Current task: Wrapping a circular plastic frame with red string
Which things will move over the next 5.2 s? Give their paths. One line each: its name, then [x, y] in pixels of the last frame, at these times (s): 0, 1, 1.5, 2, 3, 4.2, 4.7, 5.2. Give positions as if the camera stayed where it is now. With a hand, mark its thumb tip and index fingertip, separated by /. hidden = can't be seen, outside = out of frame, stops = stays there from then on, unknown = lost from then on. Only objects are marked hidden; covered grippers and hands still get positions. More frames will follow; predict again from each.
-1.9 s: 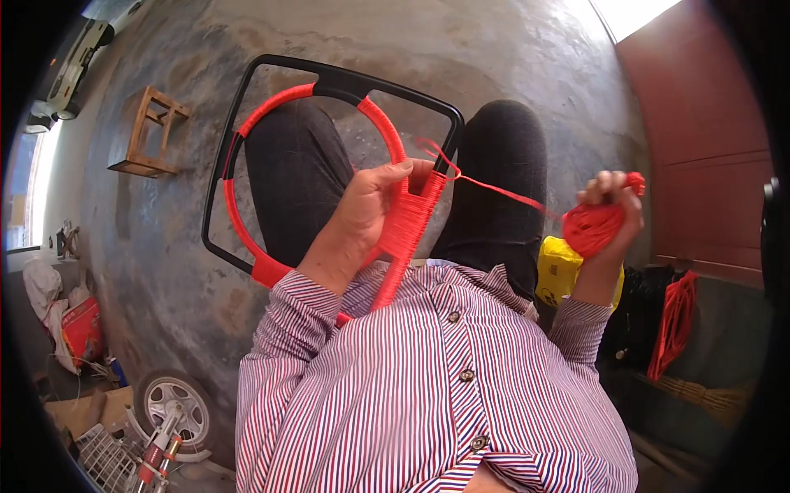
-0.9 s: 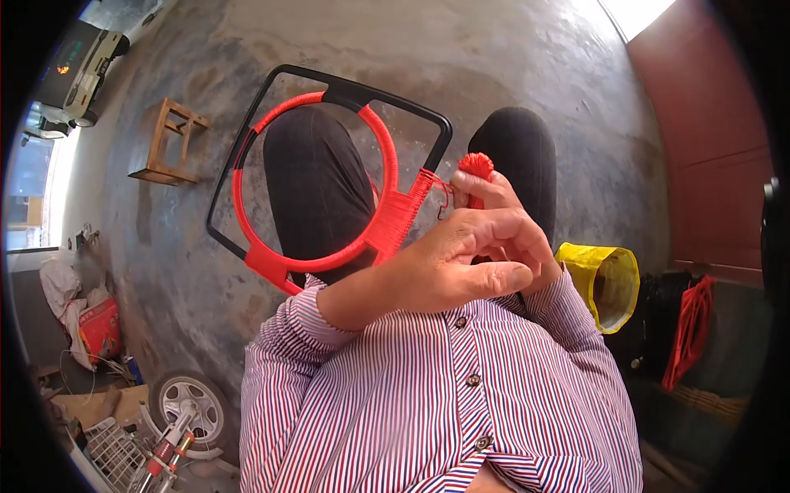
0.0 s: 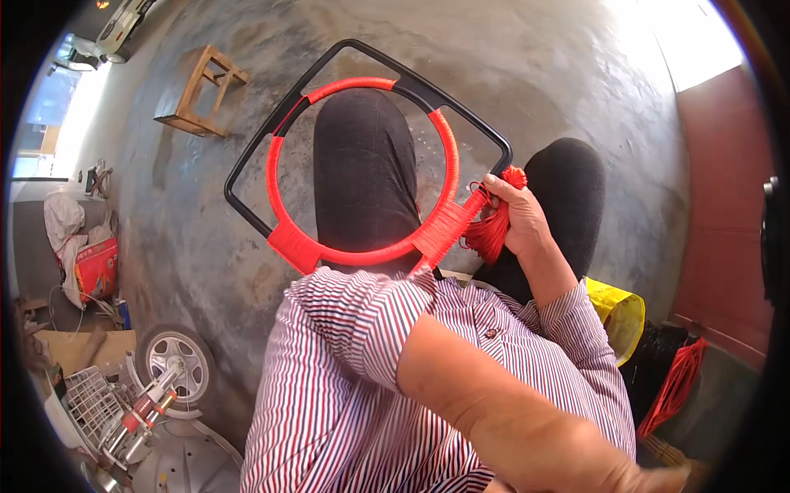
black frame with red-wrapped ring: [363, 168] [370, 171] [369, 172] [372, 174] stops
left hand: outside [661, 473]/outside [631, 479]/outside [570, 484]/outside outside outside outside [427, 171]/[423, 182]

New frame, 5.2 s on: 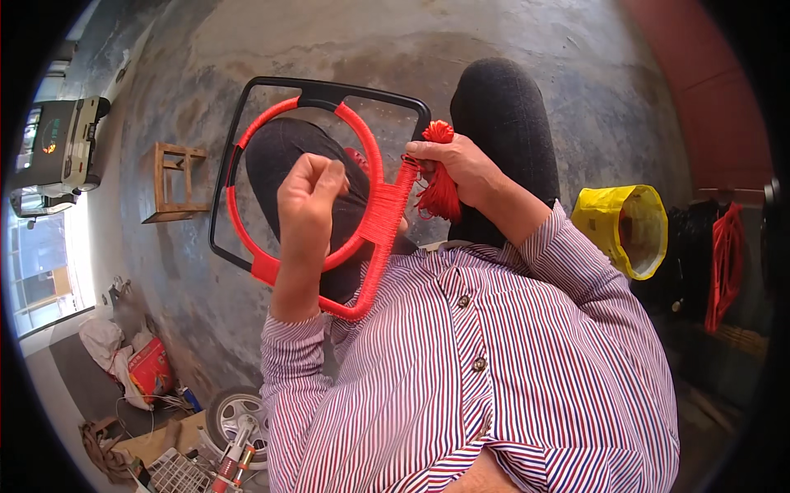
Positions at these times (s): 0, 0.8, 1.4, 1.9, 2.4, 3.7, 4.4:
bundle of red string: [438, 177] [476, 161] [449, 170] [452, 168] [451, 169] [460, 177] [474, 197]
left hand: [336, 163]/[340, 174] [382, 155]/[393, 148] [394, 157]/[406, 156] [393, 142]/[400, 152] [396, 144]/[403, 156] [398, 153]/[403, 154] [381, 142]/[396, 148]
right hand: [409, 146]/[417, 150] [458, 130]/[463, 141] [425, 150]/[435, 159] [431, 150]/[438, 158] [424, 157]/[431, 162] [439, 156]/[448, 169] [459, 189]/[472, 199]

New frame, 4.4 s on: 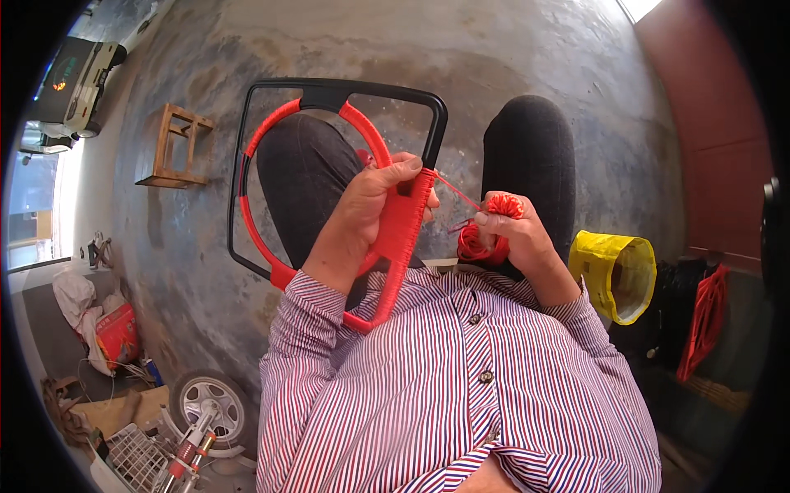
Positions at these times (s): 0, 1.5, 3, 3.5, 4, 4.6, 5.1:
bundle of red string: [491, 228] [439, 140] [548, 207] [476, 203] [477, 212] [467, 212] [531, 241]
left hand: [412, 157]/[425, 166] [396, 163]/[410, 135] [428, 173]/[439, 176] [426, 174]/[436, 175] [431, 177]/[431, 178] [423, 172]/[430, 174] [421, 171]/[428, 170]
right hand: [478, 217]/[489, 229] [433, 127]/[431, 105] [557, 176]/[548, 164] [453, 185]/[457, 177] [458, 196]/[464, 190] [448, 193]/[442, 193] [521, 238]/[529, 224]

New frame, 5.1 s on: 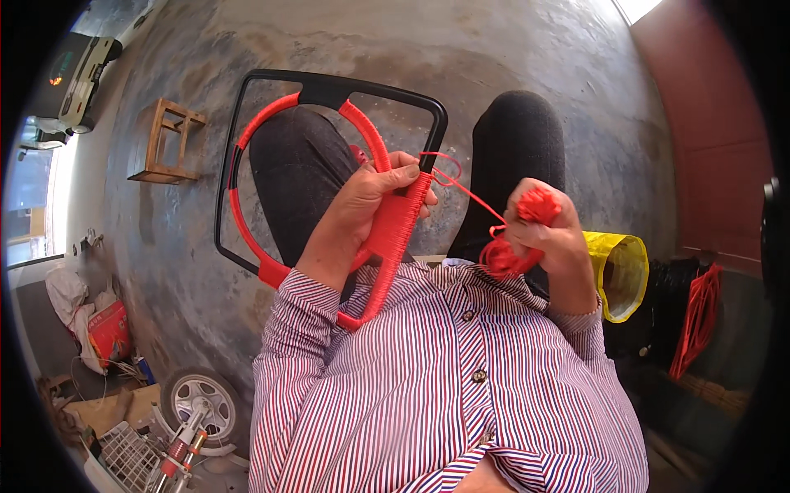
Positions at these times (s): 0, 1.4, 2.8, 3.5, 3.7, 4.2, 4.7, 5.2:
bundle of red string: [521, 234] [484, 207] [598, 202] [462, 177] [459, 176] [415, 147] [420, 142] [434, 120]
left hand: [411, 164]/[418, 163] [419, 173]/[419, 158] [417, 161]/[423, 157] [406, 156]/[433, 159] [405, 158]/[434, 158] [380, 148]/[402, 136] [377, 145]/[407, 135] [377, 148]/[400, 134]
right hand: [512, 231]/[519, 218] [463, 193]/[473, 189] [609, 180]/[607, 149] [430, 174]/[440, 130] [425, 176]/[443, 144] [455, 147]/[457, 118] [430, 159]/[437, 140] [444, 123]/[440, 98]

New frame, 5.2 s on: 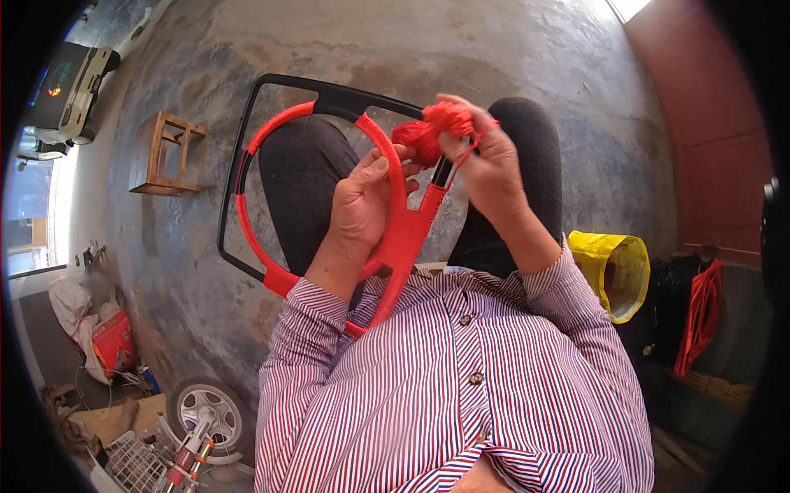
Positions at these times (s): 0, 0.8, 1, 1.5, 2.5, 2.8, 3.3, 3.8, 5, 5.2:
bundle of red string: [432, 131] [632, 214] [593, 214] [482, 221] [502, 224] [496, 225] [513, 201] [421, 139] [471, 161] [437, 205]
left hand: [378, 159]/[399, 145] [420, 175]/[437, 174] [418, 175]/[436, 174] [400, 177]/[420, 172] [401, 173]/[410, 166] [399, 170]/[407, 169] [396, 171]/[412, 166] [371, 163]/[367, 128] [387, 163]/[419, 158] [387, 162]/[421, 160]
right hand: [443, 134]/[438, 109] [667, 194]/[655, 184] [605, 187]/[602, 172] [467, 212]/[469, 207] [517, 184]/[511, 195] [502, 198]/[501, 206] [502, 176]/[507, 158] [437, 146]/[419, 130] [508, 149]/[492, 142] [467, 165]/[456, 166]

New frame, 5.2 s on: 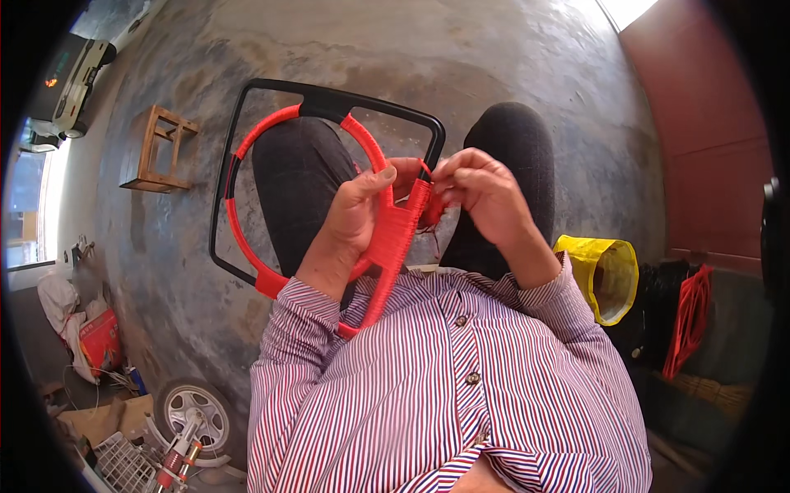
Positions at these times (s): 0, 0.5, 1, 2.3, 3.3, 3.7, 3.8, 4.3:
bundle of red string: [431, 207] [427, 209] [423, 228] [417, 227] [448, 176] [456, 179] [455, 174] [457, 183]
left hand: [382, 162]/[416, 162] [377, 163]/[419, 165] [365, 164]/[413, 163] [353, 168]/[415, 167] [356, 162]/[413, 160] stops
right hand: [462, 168]/[451, 168] [430, 202]/[426, 181] [417, 216]/[413, 190] [417, 246]/[420, 224] [462, 157]/[443, 157] [469, 160]/[450, 155] [467, 160]/[450, 155] [468, 160]/[451, 162]

